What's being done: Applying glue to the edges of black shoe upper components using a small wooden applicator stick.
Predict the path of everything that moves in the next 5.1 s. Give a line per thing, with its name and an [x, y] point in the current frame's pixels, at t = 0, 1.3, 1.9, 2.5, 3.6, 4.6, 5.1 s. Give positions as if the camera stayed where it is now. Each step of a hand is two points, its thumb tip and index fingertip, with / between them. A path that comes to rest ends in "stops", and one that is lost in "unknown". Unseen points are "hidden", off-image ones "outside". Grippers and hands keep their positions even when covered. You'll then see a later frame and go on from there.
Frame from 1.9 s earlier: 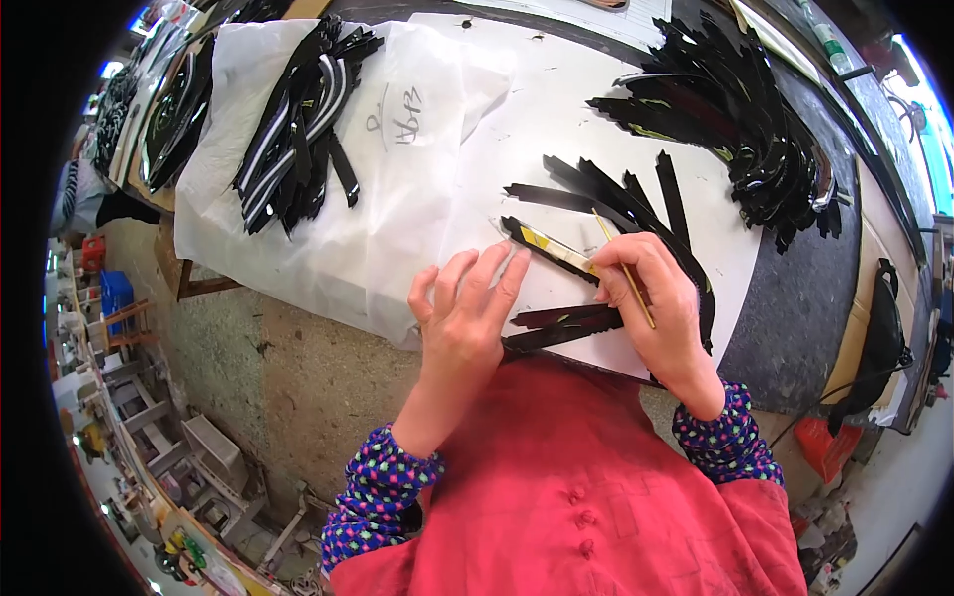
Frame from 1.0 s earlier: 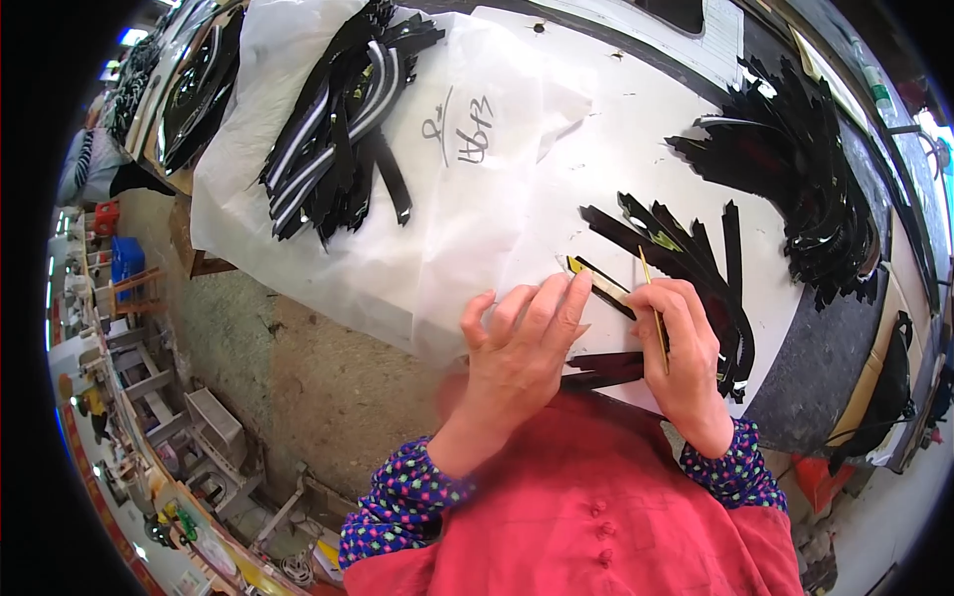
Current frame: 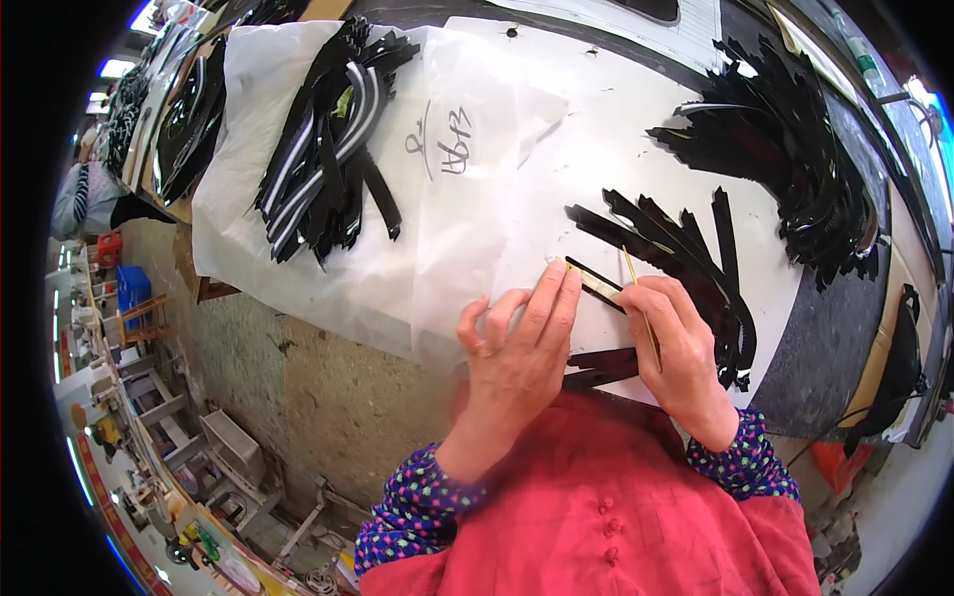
thin wooden applicator stick: [642, 308] [643, 268] [652, 268] [652, 277] [648, 317] stops
flat yellow and cream template strip: [596, 285] [584, 268] [589, 266] [605, 253] [593, 313] [601, 311] [600, 311]
left hand: [553, 325]/[570, 278] [555, 319]/[587, 278] [560, 318]/[590, 282] [583, 355]/[578, 344] [549, 374]/[571, 334] [562, 366]/[579, 334] [562, 365]/[577, 336]
right hand: [636, 314]/[625, 296] [606, 264]/[595, 268] [609, 272]/[607, 268] [633, 268]/[635, 258] [627, 322]/[627, 309] unknown

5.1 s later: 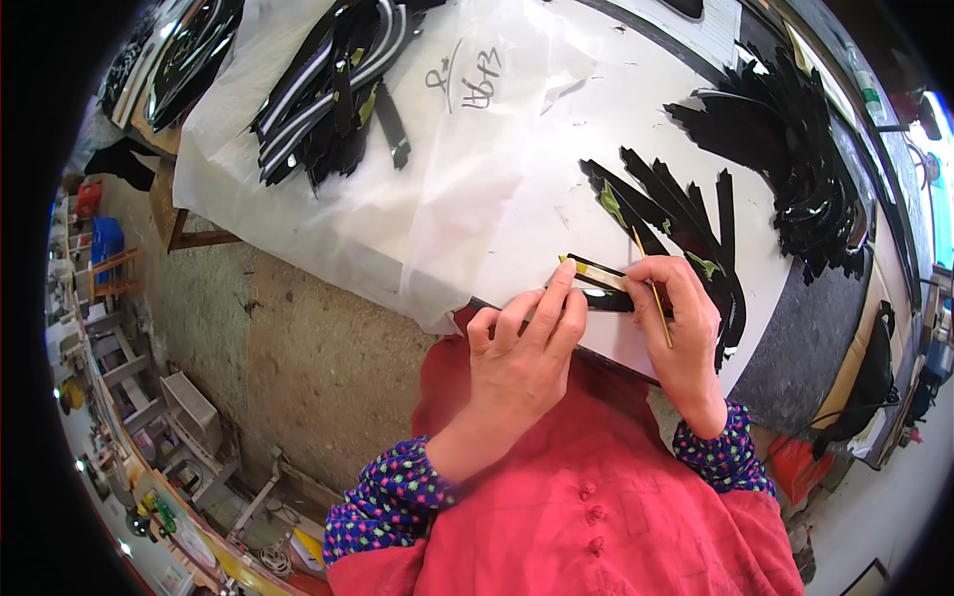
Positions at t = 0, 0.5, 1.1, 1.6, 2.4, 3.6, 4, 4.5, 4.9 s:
thin wooden applicator stick: [653, 286] [649, 285] [657, 268] [645, 274] [658, 279] [622, 305] [627, 307] [655, 309] [656, 302]
flat yellow and cream template strip: [598, 274] [595, 273] [590, 266] [592, 265] [603, 265] [579, 296] [581, 296] [587, 296] [592, 296]
left hand: [552, 328]/[573, 297] [549, 329]/[586, 281] [548, 323]/[592, 275] [557, 322]/[593, 278] [526, 342]/[556, 305] [531, 346]/[555, 314] [534, 345]/[556, 313] [533, 342]/[564, 308] [527, 340]/[571, 299]
right hand: [634, 284]/[637, 273] [629, 284]/[633, 270] [621, 254]/[607, 268] [603, 268]/[602, 268] [635, 281]/[633, 272] [608, 300]/[599, 288] [614, 303]/[609, 291] [632, 303]/[634, 292] [639, 302]/[641, 284]

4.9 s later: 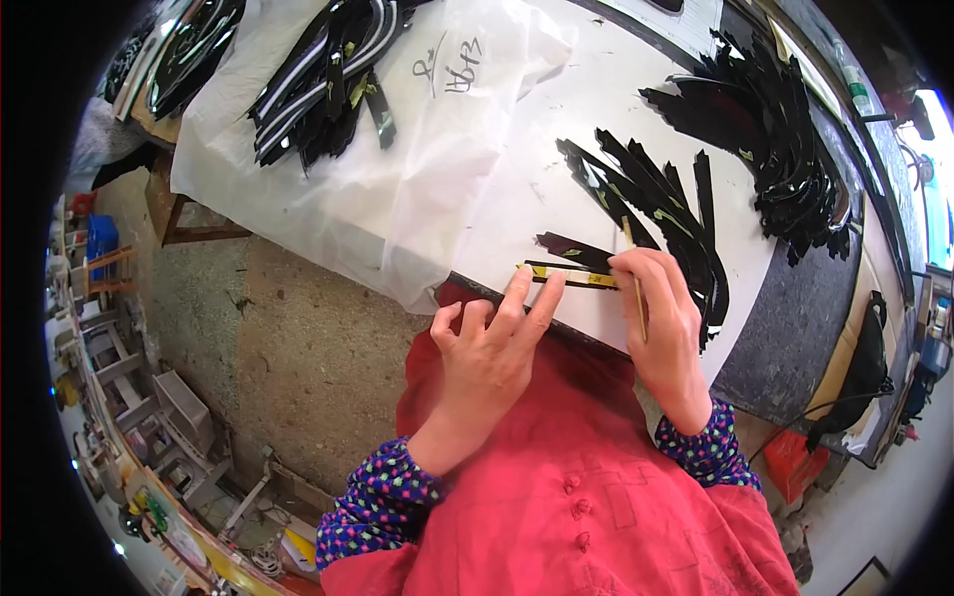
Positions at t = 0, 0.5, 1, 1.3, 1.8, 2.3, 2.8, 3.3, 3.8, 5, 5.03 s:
thin wooden applicator stick: [637, 280] [605, 286] [602, 287] [621, 291] hidden hidden hidden hidden hidden hidden hidden
flat yellow and cream template strip: [572, 276] [554, 272] [556, 271] [559, 274] [556, 272] [588, 257] [777, 308] stops
black glossy shoe upper with long strips: [681, 244] [681, 244] [681, 244] [681, 244] [681, 244] [681, 244] [665, 253] [656, 250] [651, 240] [789, 177] [790, 181]
left hand: [509, 322]/[552, 279] [522, 319]/[548, 285] [526, 321]/[559, 280] [524, 315]/[560, 275] [501, 298]/[531, 258] [510, 275]/[515, 254] [610, 295]/[636, 268] [613, 279]/[649, 263] [615, 273]/[669, 260] [775, 144]/[787, 106] [782, 159]/[790, 119]
right hand: [619, 280]/[620, 261] [565, 280]/[557, 281] [567, 280]/[562, 280] [590, 283]/[586, 271] [572, 286]/[565, 268] [621, 294]/[617, 281] [703, 294]/[730, 275] [641, 300]/[693, 279] [642, 300]/[691, 276] [819, 171]/[842, 155] [821, 173]/[842, 159]

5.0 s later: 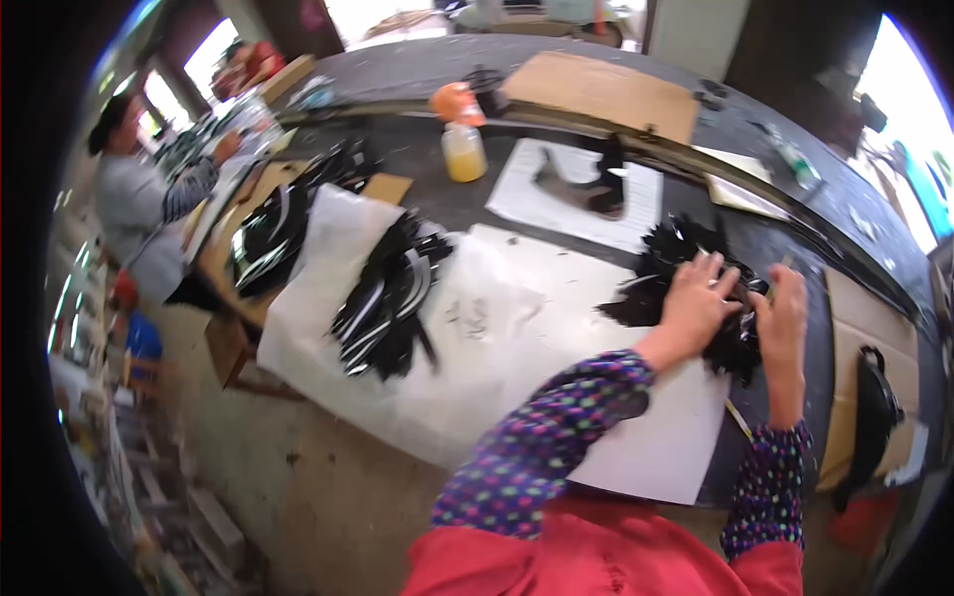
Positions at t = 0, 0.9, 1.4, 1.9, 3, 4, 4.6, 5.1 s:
thin wooden applicator stick: hidden [408, 291] [413, 289] [407, 289] [724, 389] [778, 411] [782, 410] [657, 365]
flat yellow and cream template strip: [739, 420] [739, 420] [739, 420] [739, 420] hidden [737, 430] [746, 433] [613, 379]
black glossy shoe upper with long strips: hidden hidden [391, 274] [360, 279] [554, 369] [640, 423] [638, 423] [621, 411]
left hand: [724, 299]/[723, 262] [398, 258]/[379, 246] [393, 259]/[389, 245] [364, 250]/[360, 239] [558, 333]/[566, 304] [596, 456]/[614, 423] [599, 430]/[612, 404] [591, 422]/[605, 391]
right hand: [755, 295]/[768, 273] [397, 332]/[396, 299] [403, 331]/[402, 299] [400, 330]/[398, 298] [715, 402]/[698, 394] [743, 433]/[752, 417] [750, 435]/[754, 426] [631, 397]/[627, 374]

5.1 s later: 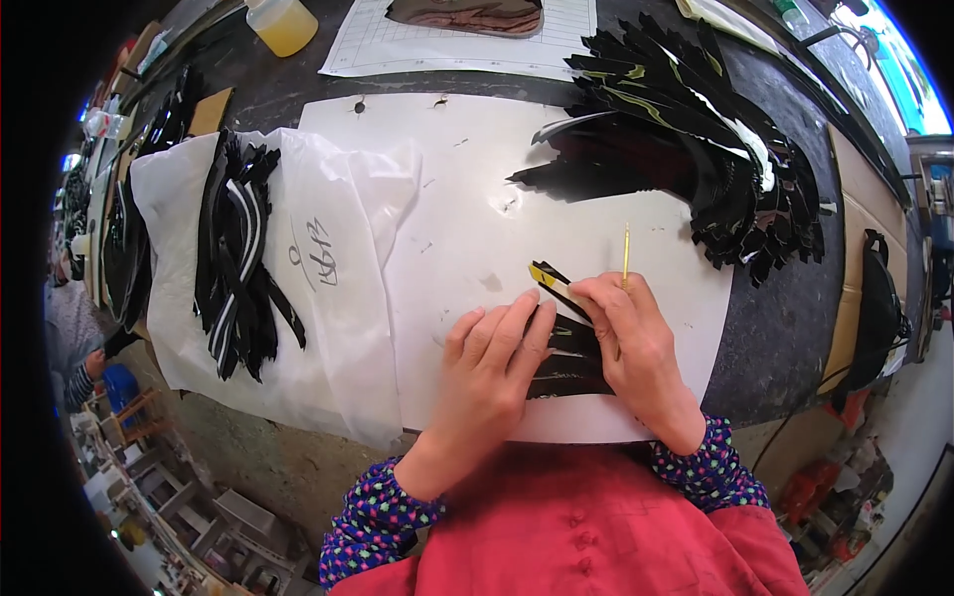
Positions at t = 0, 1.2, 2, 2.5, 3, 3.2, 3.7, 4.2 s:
thin wooden applicator stick: [626, 261] [621, 275] [635, 285] [635, 280] [660, 264] [640, 295] [625, 268] [617, 269]
flat yellow and cream template strip: [559, 288] [552, 281] [560, 292] [561, 290] [577, 298] [579, 297] [556, 276] [558, 276]
left hand: [538, 353]/[550, 308] [525, 341]/[545, 289] [521, 337]/[554, 293] [523, 339]/[553, 290] [525, 333]/[556, 286] [526, 329]/[555, 285] [538, 327]/[558, 286] [539, 327]/[559, 287]
right hand: [591, 310]/[579, 282] [587, 323]/[571, 284] [591, 327]/[587, 299] [589, 323]/[587, 298] [618, 319]/[611, 274] [608, 290]/[593, 268] [584, 256]/[564, 272] [576, 259]/[564, 275]

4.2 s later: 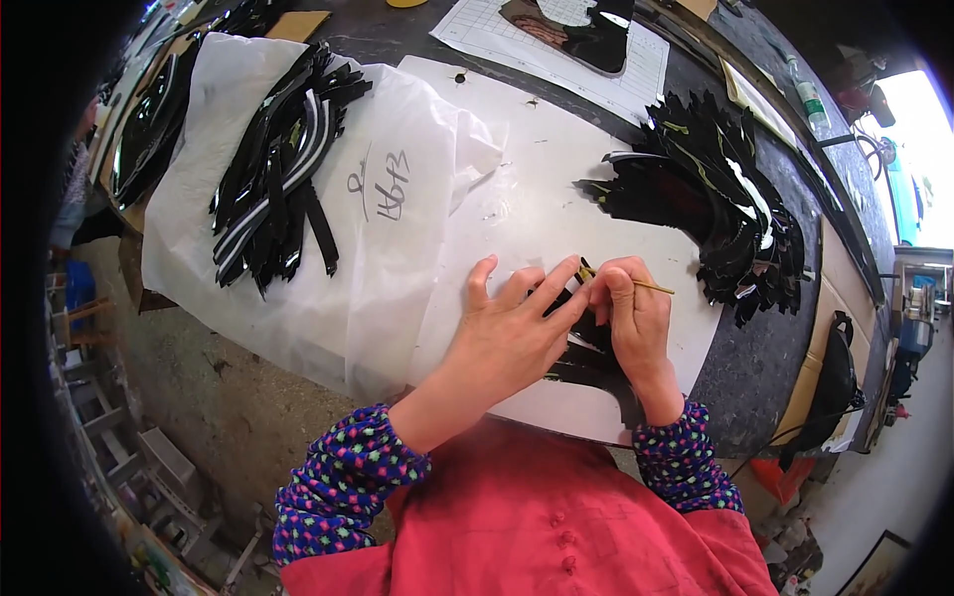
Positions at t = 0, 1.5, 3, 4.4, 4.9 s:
thin wooden applicator stick: [641, 283] [626, 297] [615, 316] [659, 327] [634, 308]
flat yellow and cream template strip: [587, 279] [587, 279] [577, 298] [581, 299] [575, 292]
left hand: [554, 323]/[583, 290] [533, 336]/[557, 312] [520, 347]/[560, 319] [517, 338]/[574, 299] [523, 343]/[571, 303]
right hand: [611, 266]/[593, 279] [616, 295]/[614, 281] [601, 320]/[597, 303] [610, 306]/[607, 285] [597, 291]/[584, 292]

